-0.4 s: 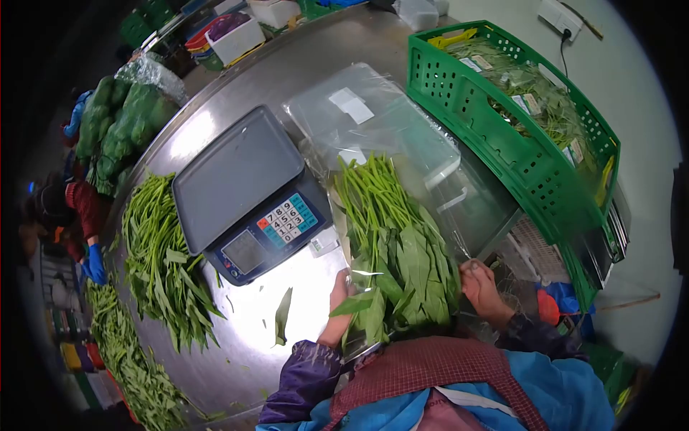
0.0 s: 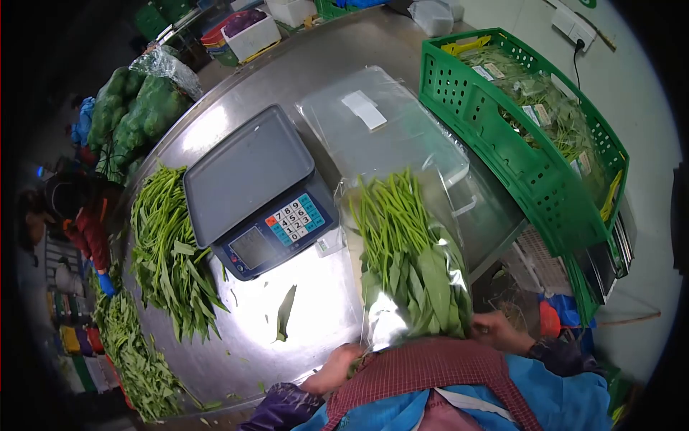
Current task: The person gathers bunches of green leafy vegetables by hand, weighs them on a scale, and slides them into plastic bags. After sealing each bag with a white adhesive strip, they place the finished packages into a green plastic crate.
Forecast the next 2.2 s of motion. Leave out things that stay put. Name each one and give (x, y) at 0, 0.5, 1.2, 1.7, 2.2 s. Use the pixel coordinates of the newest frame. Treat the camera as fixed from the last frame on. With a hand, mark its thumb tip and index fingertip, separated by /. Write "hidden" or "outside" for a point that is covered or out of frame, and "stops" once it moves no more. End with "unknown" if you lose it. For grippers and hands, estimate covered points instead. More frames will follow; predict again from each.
clear plastic bag of leafy greens: (409, 259) (389, 142) (383, 234) (384, 237) (382, 225)
translucent beige plastic sheet: (407, 250) (381, 154) (388, 261) (418, 25) (386, 54)
left hand: (364, 353)/(369, 347) (248, 156)/(267, 163) (370, 212)/(380, 204) (342, 212)/(355, 207) (282, 166)/(333, 153)
right hand: (471, 319)/(475, 320) (540, 101)/(533, 122) (488, 179)/(485, 144) unknown

